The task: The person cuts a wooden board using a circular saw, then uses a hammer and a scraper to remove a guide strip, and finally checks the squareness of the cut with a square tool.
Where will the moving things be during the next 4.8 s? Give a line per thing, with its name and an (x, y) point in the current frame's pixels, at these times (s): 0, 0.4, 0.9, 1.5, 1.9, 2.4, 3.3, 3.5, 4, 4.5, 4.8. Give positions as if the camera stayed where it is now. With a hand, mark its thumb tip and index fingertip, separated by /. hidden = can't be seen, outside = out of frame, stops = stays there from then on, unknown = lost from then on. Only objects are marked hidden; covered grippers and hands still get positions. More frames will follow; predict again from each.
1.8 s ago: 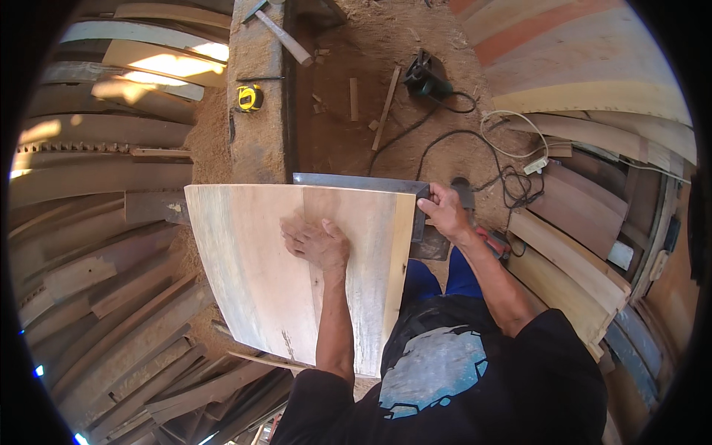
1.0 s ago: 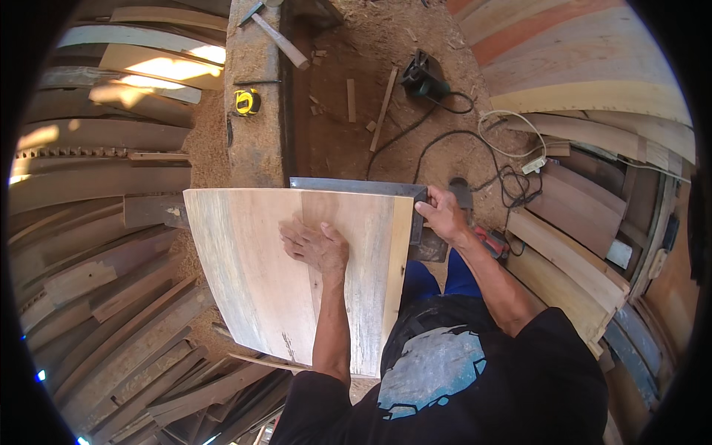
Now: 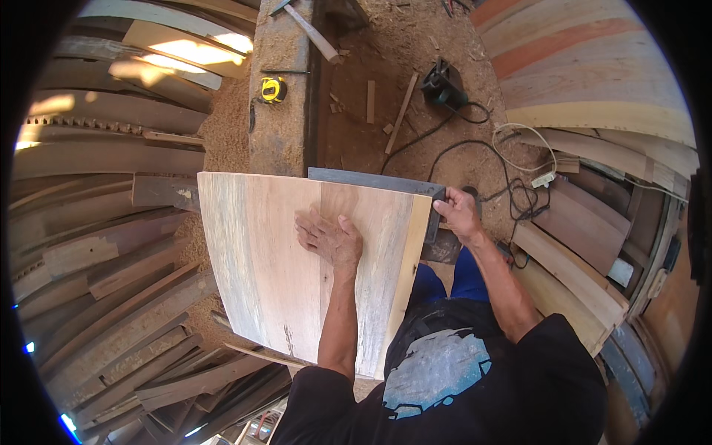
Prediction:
metal L-shaped try square: (392, 184) (389, 184) (392, 180) (303, 195) (230, 168) (247, 161) (247, 165) stops
left hand: (342, 218)/(310, 208) (341, 218)/(309, 208) (339, 219)/(308, 212) (277, 228)/(281, 227) (194, 189)/(197, 183) (206, 172)/(208, 169) stops
right hand: (435, 204)/(431, 197) (433, 206)/(428, 198) (436, 202)/(435, 195) (333, 229)/(326, 223) (340, 223)/(334, 220) (338, 230)/(335, 226) stops

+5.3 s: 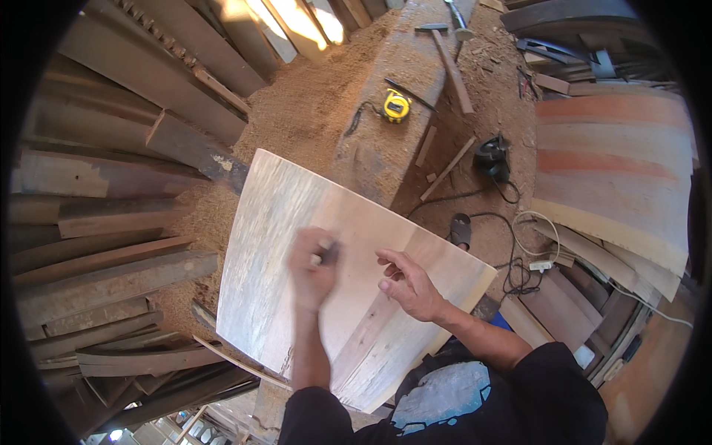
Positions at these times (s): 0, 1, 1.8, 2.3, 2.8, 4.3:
metal L-shaped try square: (329, 253) (447, 248) (445, 248) (445, 248) (443, 247) (394, 124)
left hand: (335, 244)/(330, 231) (400, 229)/(375, 207) (401, 231)/(374, 206) (405, 230)/(375, 206) (397, 228)/(381, 208) (429, 344)/(405, 335)
right hand: (382, 283)/(382, 264) (484, 278)/(483, 270) (485, 277)/(484, 271) (484, 277)/(483, 267) (482, 278)/(481, 269) (418, 151)/(418, 151)

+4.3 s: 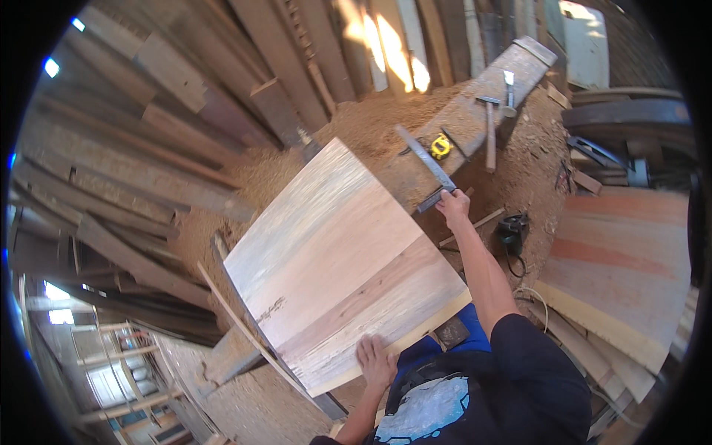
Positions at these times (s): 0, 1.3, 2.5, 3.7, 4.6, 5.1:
wide pale wooden board: (343, 267) (367, 271) (153, 337) (144, 322) (136, 318) (172, 359)
metal L-shaped try square: (432, 166) hidden (411, 172) stops
left hand: (393, 355)/(376, 337) (351, 369)/(360, 360) (332, 363)/(342, 372) (83, 318)/(90, 284) (86, 319)/(85, 294) outside/(118, 431)
right hand: (442, 191)/(442, 192) (488, 240)/(483, 237) (161, 424)/(114, 396) (169, 431)/(121, 407) (159, 425)/(113, 390) (260, 318)/(262, 285)

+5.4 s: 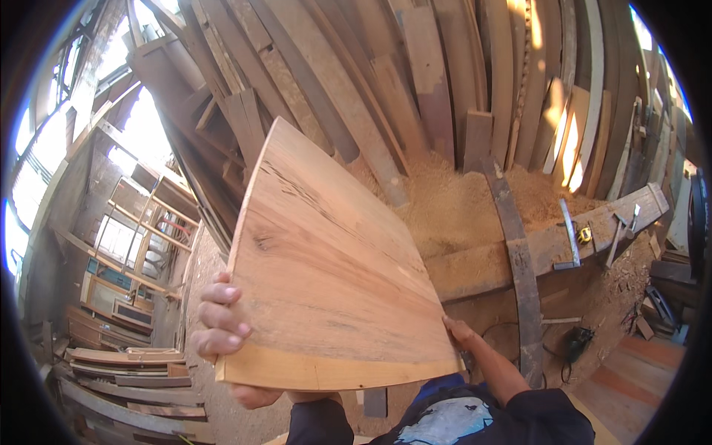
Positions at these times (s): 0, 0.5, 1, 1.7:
wide pale wooden board: (328, 273) (322, 315) (408, 304) (455, 299)
left hand: (235, 404)/(237, 341) (212, 361)/(228, 333) (317, 373)/(317, 356) (367, 346)/(357, 346)
right hand: (444, 316)/(440, 326) (449, 305)/(453, 320) (529, 280)/(535, 294) (548, 308)/(550, 313)

